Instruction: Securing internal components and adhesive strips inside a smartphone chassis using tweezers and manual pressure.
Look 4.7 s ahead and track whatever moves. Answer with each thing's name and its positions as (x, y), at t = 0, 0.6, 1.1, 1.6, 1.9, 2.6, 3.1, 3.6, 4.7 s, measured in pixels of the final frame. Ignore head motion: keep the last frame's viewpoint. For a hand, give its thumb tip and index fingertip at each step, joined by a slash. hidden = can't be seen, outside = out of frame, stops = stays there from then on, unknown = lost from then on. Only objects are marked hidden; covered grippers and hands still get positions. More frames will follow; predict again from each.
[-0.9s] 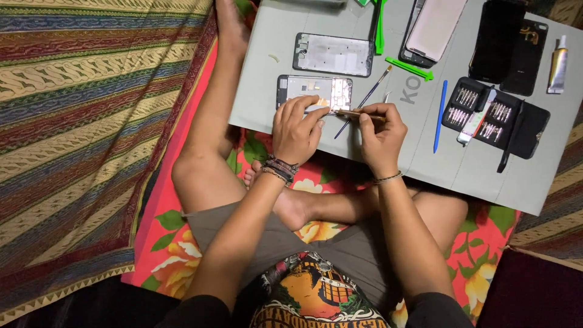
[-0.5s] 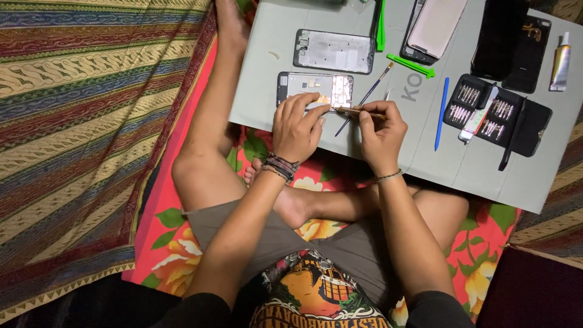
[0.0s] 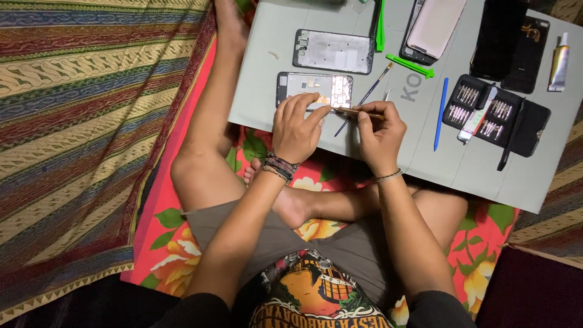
copper-colored precision screwdriver: (358, 112) (347, 110) (345, 106) (345, 103) (340, 101) hidden hidden hidden hidden
right hand: (364, 111)/(364, 109) (353, 112)/(348, 110) (348, 107)/(348, 99) (350, 105)/(354, 97) (344, 102)/(349, 90) (345, 98)/(354, 91) (347, 98)/(352, 87) (341, 99)/(346, 85) (355, 85)/(370, 86)

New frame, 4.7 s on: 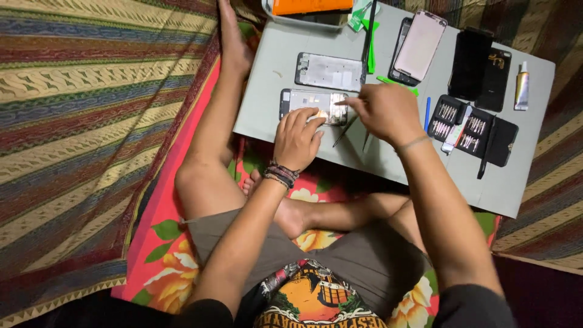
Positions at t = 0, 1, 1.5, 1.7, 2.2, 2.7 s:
thin dark blue paintbrush: (352, 123) (352, 123) (359, 113) (360, 114) (358, 107) (382, 91)
left hand: (321, 129)/(323, 119) (335, 138)/(336, 127) (338, 135)/(332, 136) (336, 134)/(331, 137) (333, 131)/(328, 135) (350, 141)/(337, 136)
right hand: (353, 101)/(365, 102) (394, 125)/(400, 122) (391, 121)/(394, 120) (374, 130)/(369, 117) (346, 120)/(339, 113) (368, 112)/(368, 104)

